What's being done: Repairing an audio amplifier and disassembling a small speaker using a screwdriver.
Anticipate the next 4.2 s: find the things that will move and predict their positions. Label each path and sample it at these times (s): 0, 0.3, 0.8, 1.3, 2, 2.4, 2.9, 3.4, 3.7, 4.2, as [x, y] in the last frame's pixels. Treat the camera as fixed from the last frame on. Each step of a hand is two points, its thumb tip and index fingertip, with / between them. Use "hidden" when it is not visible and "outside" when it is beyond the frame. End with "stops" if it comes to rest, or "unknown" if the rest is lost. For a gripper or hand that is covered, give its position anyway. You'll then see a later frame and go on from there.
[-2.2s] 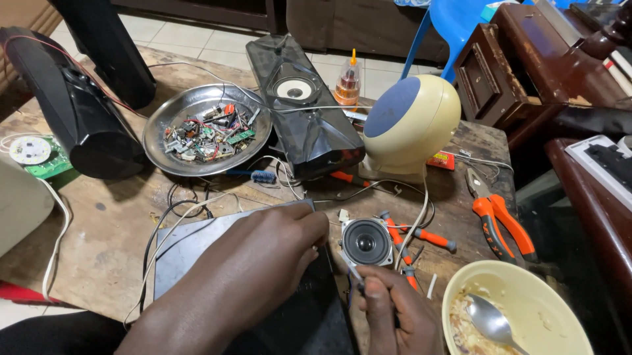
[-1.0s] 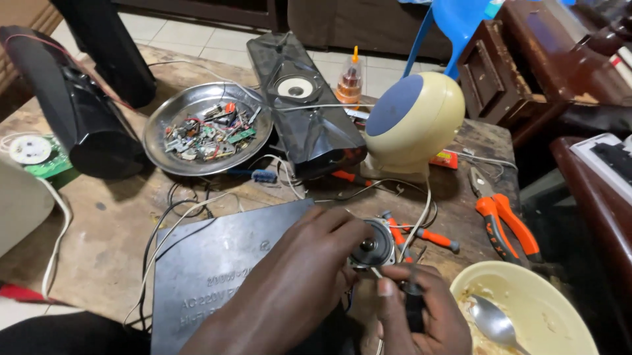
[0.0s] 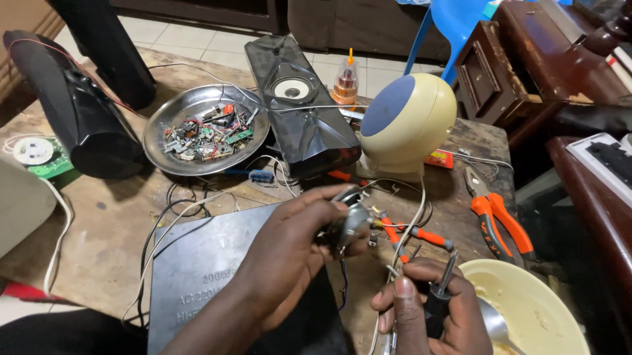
small round speaker driver: [347, 223] [355, 233] [369, 247] [368, 247] [367, 246] [368, 248] [369, 247] [374, 245] stops
black-handled screwdriver: [438, 298] [433, 299] [440, 298] [435, 296] [432, 292] [422, 295] [420, 294] [428, 293] stops
small silver screw: [393, 271] [384, 267] [386, 266] [382, 266] [383, 266] [381, 268] [381, 269] [387, 267] [391, 267] [395, 271]
left hand: [341, 208]/[349, 201] [336, 216]/[360, 217] [353, 227]/[365, 230] [354, 230]/[369, 220] [352, 227]/[362, 229] [354, 230]/[364, 225] [355, 229]/[376, 219] [358, 245]/[381, 208] [367, 251]/[382, 204] [392, 257]/[389, 215]
right hand: [402, 278]/[406, 273] [389, 279]/[404, 272] [392, 273]/[411, 270] [385, 276]/[406, 273] [390, 272]/[402, 266] [380, 278]/[394, 270] [381, 277]/[391, 277] [389, 273]/[394, 278] [392, 274]/[399, 278] [395, 274]/[400, 278]

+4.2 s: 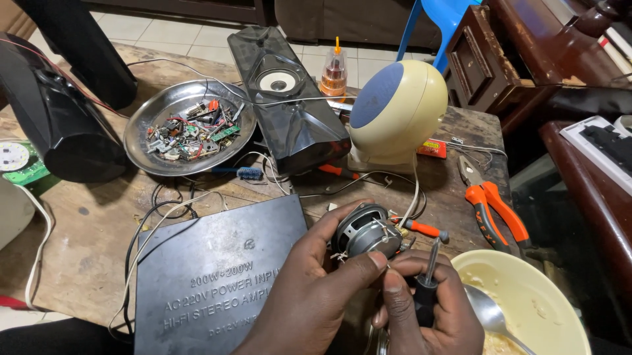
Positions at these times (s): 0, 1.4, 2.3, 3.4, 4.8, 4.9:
small round speaker driver: [368, 236] [362, 230] [340, 232] [326, 235] [332, 224] [332, 224]
black-handled screwdriver: [427, 286] [443, 295] [433, 315] [399, 330] [438, 301] [442, 296]
small silver screw: [388, 266] [397, 264] [383, 284] [348, 308] [384, 291] [391, 290]
left hand: [384, 252]/[380, 208] [375, 236]/[373, 218] [366, 225]/[356, 221] [336, 207]/[336, 237] [366, 246]/[340, 203] [367, 246]/[340, 202]
right hand: [388, 270]/[393, 273] [403, 275]/[408, 272] [391, 299]/[394, 293] [355, 331]/[356, 315] [398, 303]/[393, 292] [407, 302]/[398, 289]

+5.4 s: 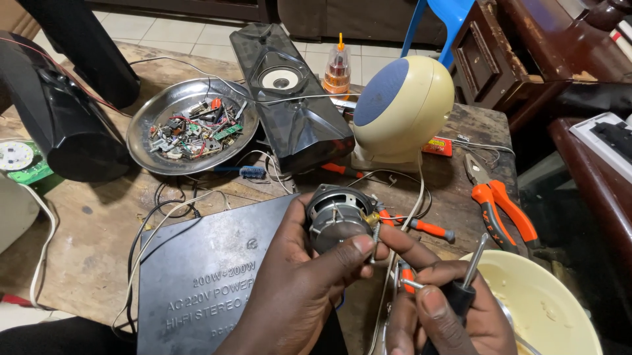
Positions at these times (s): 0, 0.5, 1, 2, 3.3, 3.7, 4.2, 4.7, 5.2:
small round speaker driver: [340, 222] [341, 222] [350, 223] [371, 236] [368, 241] [369, 243] [369, 240] [364, 233] [371, 237]
black-handled screwdriver: [461, 291] [459, 289] [464, 288] [463, 285] [466, 284] [472, 289] [475, 297] [487, 299] [479, 292]
small silver screw: [413, 284] [409, 282] [412, 279] [410, 268] [407, 273] [409, 277] [406, 287] [416, 285] [407, 277]
left hand: [370, 239]/[345, 200] [378, 246]/[350, 204] [374, 236]/[360, 206] [389, 244]/[374, 208] [394, 272]/[375, 213] [393, 273]/[374, 212] [392, 264]/[374, 211] [386, 252]/[365, 208] [392, 262]/[373, 209]
right hand: [429, 296]/[419, 285] [423, 291]/[416, 285] [427, 289]/[420, 282] [420, 282]/[420, 273] [412, 284]/[423, 277] [417, 292]/[431, 282] [419, 295]/[433, 291] [425, 299]/[446, 288] [411, 289]/[439, 292]

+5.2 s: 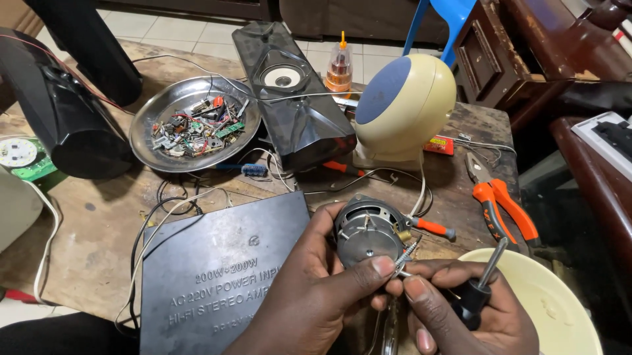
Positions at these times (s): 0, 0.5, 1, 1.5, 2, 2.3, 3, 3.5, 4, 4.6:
small round speaker driver: [370, 235] [372, 235] [371, 238] [362, 230] [362, 231] [361, 231] [359, 225] [361, 226] [359, 228] [360, 231]
black-handled screwdriver: [478, 290] [475, 282] [477, 293] [464, 299] [449, 302] [444, 306] [443, 314] [431, 317] [416, 303] [412, 296]
left hand: [391, 259]/[373, 207] [392, 263]/[375, 205] [385, 266]/[373, 204] [383, 263]/[363, 202] [387, 275]/[366, 205] [390, 271]/[364, 205] [379, 248]/[365, 204] [377, 240]/[370, 199] [375, 237]/[370, 205] [369, 229]/[369, 209]
right hand: [410, 286]/[438, 289] [411, 275]/[435, 285] [408, 283]/[434, 291] [411, 283]/[417, 269] [403, 287]/[403, 257] [400, 290]/[401, 256] [394, 307]/[400, 253] [386, 317]/[396, 249] [387, 307]/[395, 247] [389, 306]/[399, 246]

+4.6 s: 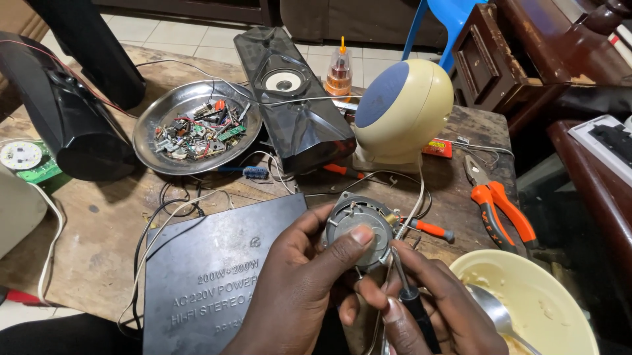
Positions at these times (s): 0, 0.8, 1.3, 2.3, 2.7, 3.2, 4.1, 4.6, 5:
small round speaker driver: [359, 233] [359, 234] [370, 240] [377, 239] [374, 239] [377, 239] [381, 242] [392, 249] [396, 261]
black-handled screwdriver: [410, 297] [447, 299] [450, 300] [455, 286] [452, 288] [452, 286] [445, 299] [451, 296] [459, 295]
small silver screw: hidden [404, 285] [408, 284] [416, 285] [412, 287] [414, 286] [409, 275] [415, 271] hidden
left hand: [368, 230]/[368, 211] [382, 248]/[361, 209] [377, 250]/[378, 221] [373, 239]/[386, 224] [380, 248]/[385, 222] [381, 249]/[385, 216] [384, 259]/[387, 221] [404, 280]/[396, 238] [411, 292]/[393, 259]
right hand: [387, 306]/[398, 248] [404, 292]/[422, 274] [407, 293]/[426, 274] [425, 300]/[428, 246] [423, 300]/[428, 250] [423, 296]/[430, 246] [413, 290]/[421, 271] [417, 279]/[433, 267] [422, 282]/[437, 269]

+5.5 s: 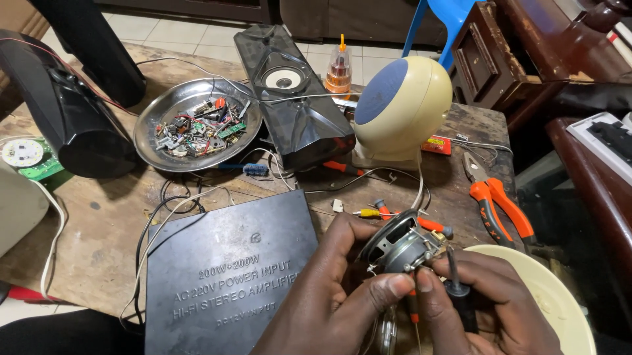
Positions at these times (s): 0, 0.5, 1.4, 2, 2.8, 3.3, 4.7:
small round speaker driver: [399, 246] [394, 249] [384, 253] [387, 251] [387, 250] [381, 243] [370, 244]
black-handled screwdriver: [458, 292] [456, 304] [453, 304] [445, 305] [443, 302] [435, 299] [454, 302]
small silver screw: hidden hidden [416, 277] [409, 278] [411, 274] [406, 268] [418, 275]
left hand: [404, 277]/[403, 239] [406, 284]/[396, 235] [397, 279]/[385, 231] [393, 279]/[390, 225] [399, 276]/[389, 229] [394, 266]/[381, 227] [357, 237]/[358, 213]
right hand: [421, 273]/[447, 262] [420, 285]/[452, 276] [413, 282]/[437, 269] [408, 285]/[428, 269] [412, 287]/[444, 271] [403, 282]/[416, 266] [414, 285]/[434, 266]

